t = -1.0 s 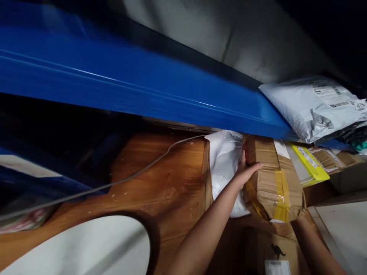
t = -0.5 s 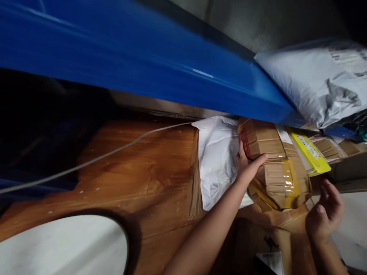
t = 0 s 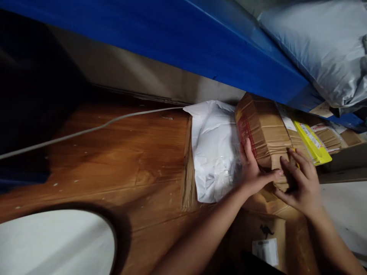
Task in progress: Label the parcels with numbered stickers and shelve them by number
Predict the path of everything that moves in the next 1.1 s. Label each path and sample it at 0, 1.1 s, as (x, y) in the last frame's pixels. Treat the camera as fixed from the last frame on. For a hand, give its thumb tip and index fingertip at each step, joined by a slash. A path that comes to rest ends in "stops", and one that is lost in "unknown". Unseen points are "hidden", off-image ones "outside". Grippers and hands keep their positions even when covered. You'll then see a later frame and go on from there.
left hand: (283, 175)/(247, 140) (224, 156)/(207, 141)
right hand: (272, 186)/(280, 159) (304, 174)/(281, 167)

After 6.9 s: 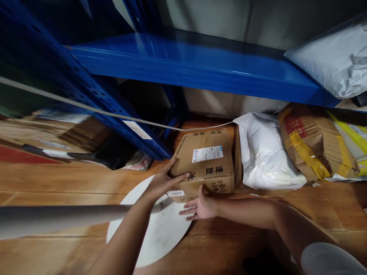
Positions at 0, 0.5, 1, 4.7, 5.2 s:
large cardboard box with Chinese characters: (205, 163) (212, 155) (217, 154) (209, 148) (209, 148)
cardboard box with kangaroo logo: hidden (287, 242) (287, 242) outside outside
left hand: (189, 171)/(180, 158) (187, 165)/(180, 161) (196, 167)/(188, 159) (251, 244)/(253, 220) (292, 193)/(295, 172)

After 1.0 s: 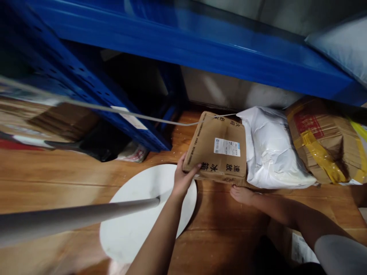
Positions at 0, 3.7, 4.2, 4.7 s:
large cardboard box with Chinese characters: (220, 150) (211, 143) stops
cardboard box with kangaroo logo: (294, 244) outside outside outside
left hand: (198, 164)/(189, 154) (264, 257)/(262, 227) (309, 201)/(312, 178) (342, 155)/(343, 127)
right hand: (234, 196)/(231, 201) outside unknown

